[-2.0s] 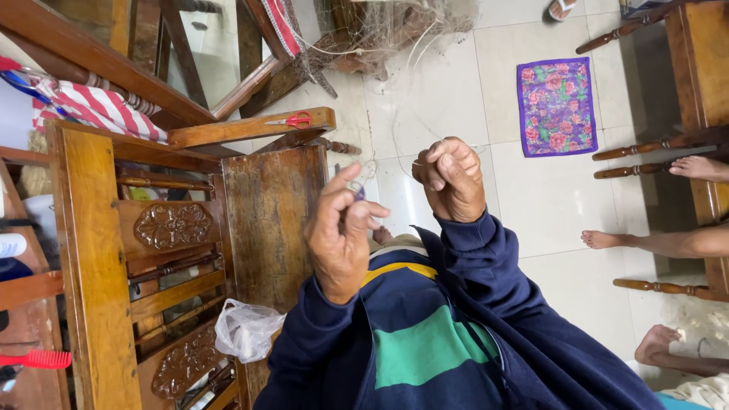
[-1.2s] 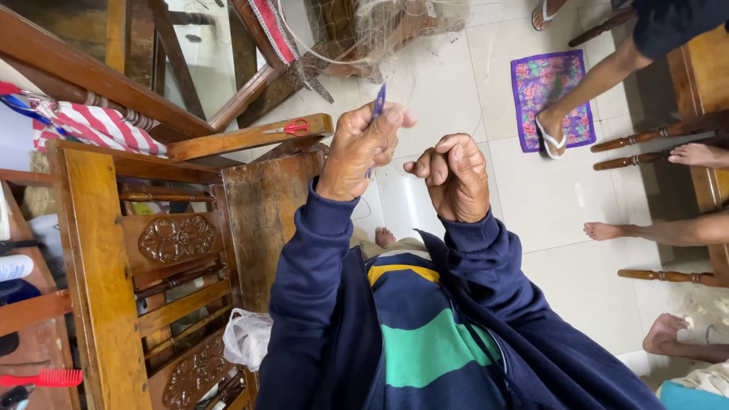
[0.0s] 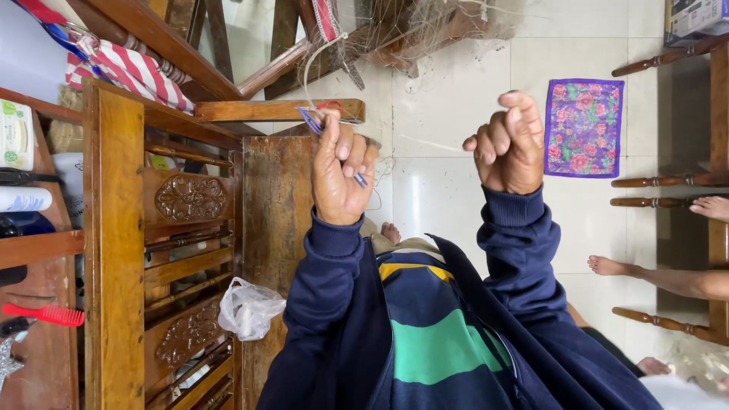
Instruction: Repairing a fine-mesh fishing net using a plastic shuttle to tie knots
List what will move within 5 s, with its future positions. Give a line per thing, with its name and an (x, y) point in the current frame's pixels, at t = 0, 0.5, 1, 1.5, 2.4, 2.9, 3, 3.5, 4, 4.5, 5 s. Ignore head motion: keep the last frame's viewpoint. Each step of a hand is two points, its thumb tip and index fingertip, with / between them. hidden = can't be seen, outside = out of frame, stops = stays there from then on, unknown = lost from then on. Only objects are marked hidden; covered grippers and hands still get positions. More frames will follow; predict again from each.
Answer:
purple plastic netting shuttle: (334, 148) (321, 138) (316, 126) (318, 130) (296, 115) (303, 114) (306, 113) (310, 119) (302, 124) (304, 125) (317, 123)
fine-mesh fishing net with white cord: (427, 25) (431, 19) (433, 20) (437, 24) outside outside outside outside outside outside outside
left hand: (332, 122)/(337, 117) (319, 113)/(322, 106) (313, 97)/(318, 100) (319, 101)/(320, 105) (279, 85)/(290, 87) (289, 85)/(298, 83) (293, 85)/(301, 83) (300, 90)/(307, 93) (293, 97)/(301, 98) (295, 97)/(304, 99) (310, 95)/(319, 92)
right hand: (516, 112)/(506, 98) (527, 101)/(521, 96) (495, 108)/(497, 99) (456, 119)/(451, 99) (508, 71)/(488, 86) (507, 73)/(489, 92) (509, 73)/(491, 92) (488, 67)/(477, 76) (425, 81)/(420, 37) (392, 109)/(397, 101) (391, 106)/(409, 89)

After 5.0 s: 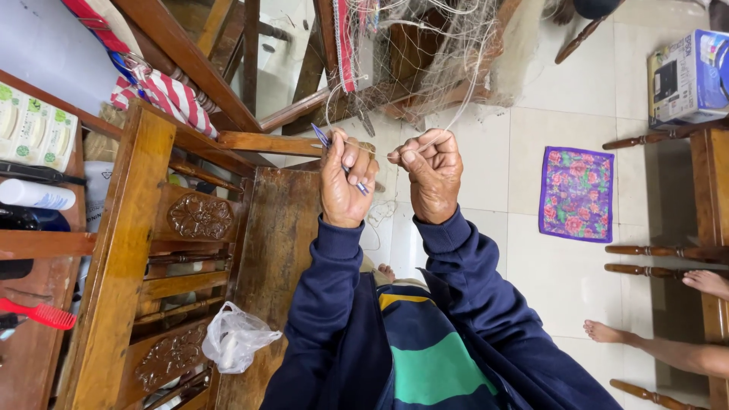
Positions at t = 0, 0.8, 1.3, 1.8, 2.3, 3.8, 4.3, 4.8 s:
purple plastic netting shuttle: (339, 159) (355, 187) (355, 234) (355, 237) (354, 241) (380, 232) (377, 237) (380, 244)
left hand: (336, 135)/(345, 134) (366, 185)/(387, 172) (365, 224)/(361, 194) (366, 232)/(372, 207) (358, 234)/(369, 214) (391, 217)/(395, 225) (386, 222)/(389, 231) (385, 226)/(390, 233)
right hand: (406, 152)/(423, 140) (414, 158)/(433, 142) (408, 171)/(428, 153) (401, 179)/(419, 160) (397, 185)/(412, 165) (400, 197)/(402, 188) (405, 187)/(407, 189) (415, 181)/(417, 185)

